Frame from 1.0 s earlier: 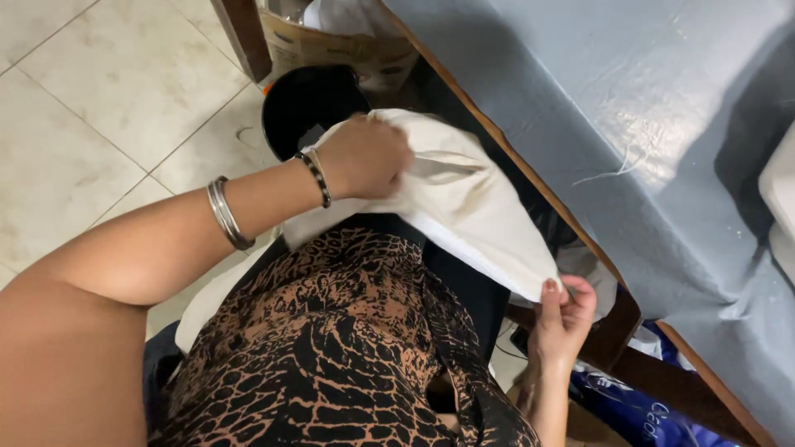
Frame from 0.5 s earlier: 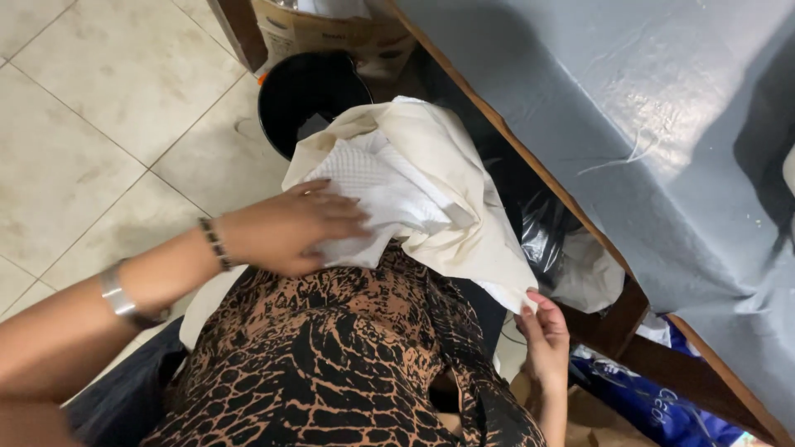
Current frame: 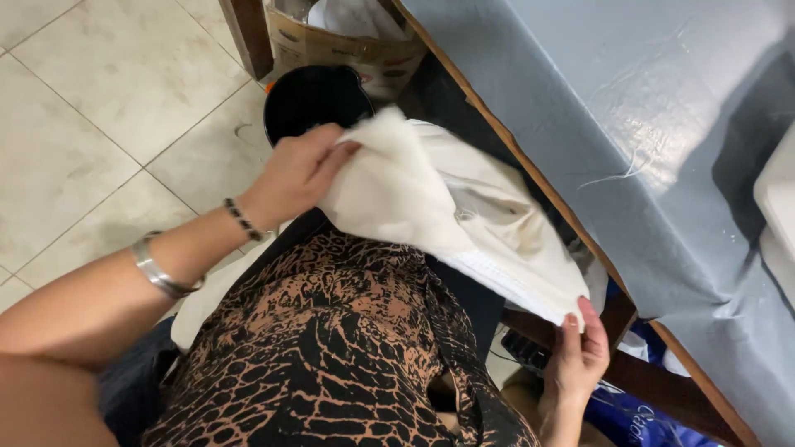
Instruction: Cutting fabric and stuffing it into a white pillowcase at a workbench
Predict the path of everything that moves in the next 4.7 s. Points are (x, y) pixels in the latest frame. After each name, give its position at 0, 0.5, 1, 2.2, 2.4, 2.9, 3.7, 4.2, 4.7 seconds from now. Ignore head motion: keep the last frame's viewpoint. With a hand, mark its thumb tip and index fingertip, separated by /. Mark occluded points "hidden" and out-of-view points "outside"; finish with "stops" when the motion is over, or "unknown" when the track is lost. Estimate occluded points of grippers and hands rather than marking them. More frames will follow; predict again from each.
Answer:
cream-white pillowcase: (453, 209) (433, 193) (423, 181) (428, 163) (428, 168) (435, 182) (413, 194) (403, 211) (412, 227)
left hand: (351, 155)/(348, 163) (407, 148)/(392, 143) (413, 224)/(414, 219) (404, 184)/(400, 177) (400, 175)/(397, 171) (381, 212)/(397, 186) (439, 222)/(442, 210) (408, 259)/(428, 237) (413, 235)/(440, 218)
right hand: (563, 319)/(576, 301) (446, 268)/(451, 232) (457, 239)/(454, 211) (441, 232)/(435, 221) (437, 234)/(427, 227) (483, 238)/(481, 249) (451, 227)/(441, 202) (470, 227)/(465, 214) (434, 243)/(434, 222)

